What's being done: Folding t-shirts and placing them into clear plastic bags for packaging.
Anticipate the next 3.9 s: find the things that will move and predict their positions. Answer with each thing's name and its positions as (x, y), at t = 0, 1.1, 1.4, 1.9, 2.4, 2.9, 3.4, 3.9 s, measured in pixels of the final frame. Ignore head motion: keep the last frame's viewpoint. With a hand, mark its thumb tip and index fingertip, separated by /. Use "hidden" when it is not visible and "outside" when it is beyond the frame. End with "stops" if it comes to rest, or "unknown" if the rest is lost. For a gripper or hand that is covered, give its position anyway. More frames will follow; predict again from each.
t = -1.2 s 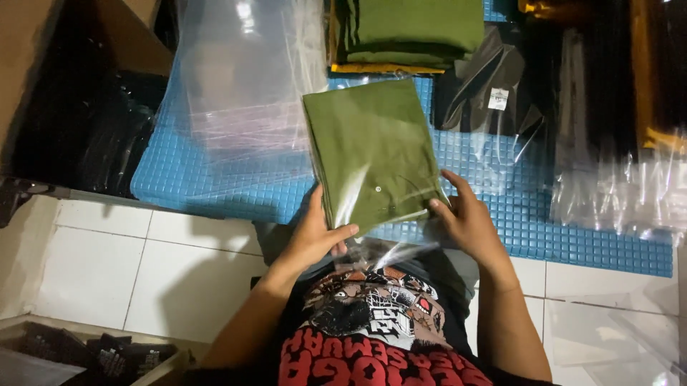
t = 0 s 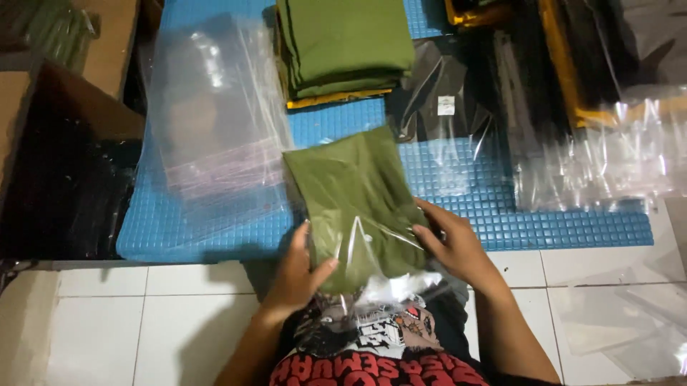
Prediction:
green t-shirt in clear plastic bag: (354, 210) (450, 97) (442, 98) stops
folded green t-shirt: (350, 30) (350, 30) (350, 30) (339, 4) (332, 124) (333, 207) (348, 183) (331, 178)
left hand: (348, 264)/(318, 224) (404, 123)/(390, 110) (402, 120)/(401, 122) (343, 86)/(358, 70) (301, 89)/(324, 76) (275, 186)/(318, 170) (264, 188)/(264, 166) (293, 154)/(267, 141)
right hand: (415, 231)/(414, 202) (435, 104)/(438, 81) (368, 72)/(358, 30) (380, 54)/(376, 36) (389, 108)/(391, 82) (372, 157)/(368, 149) (403, 194)/(411, 180) (404, 214)/(412, 224)

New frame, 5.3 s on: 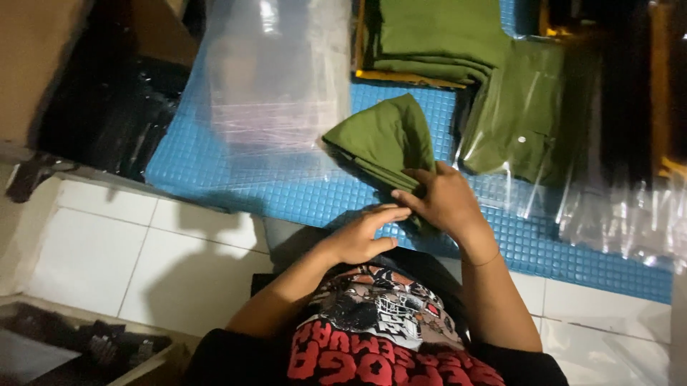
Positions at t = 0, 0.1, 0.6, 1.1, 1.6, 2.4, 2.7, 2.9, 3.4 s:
folded green t-shirt: (392, 148) (391, 147) (405, 146) (413, 145) (411, 146) (342, 215) (381, 165) (385, 159) (407, 127)
clear plastic bag: (276, 80) (276, 80) (276, 80) (285, 69) (282, 71) (277, 73) (284, 66) (307, 63) (363, 65)
left hand: (394, 240)/(410, 214) (383, 233)/(403, 217) (287, 186)/(280, 155) (286, 176)/(286, 161) (265, 145)/(265, 140) (297, 150)/(278, 114) (305, 151)/(314, 133) (340, 147)/(343, 130) (409, 172)/(416, 150)
right hand: (400, 192)/(406, 173) (404, 193)/(407, 175) (411, 184)/(417, 174) (415, 182)/(421, 172) (413, 181)/(419, 171) (389, 242)/(378, 227) (410, 202)/(408, 191) (411, 205)/(409, 193) (416, 190)/(414, 178)

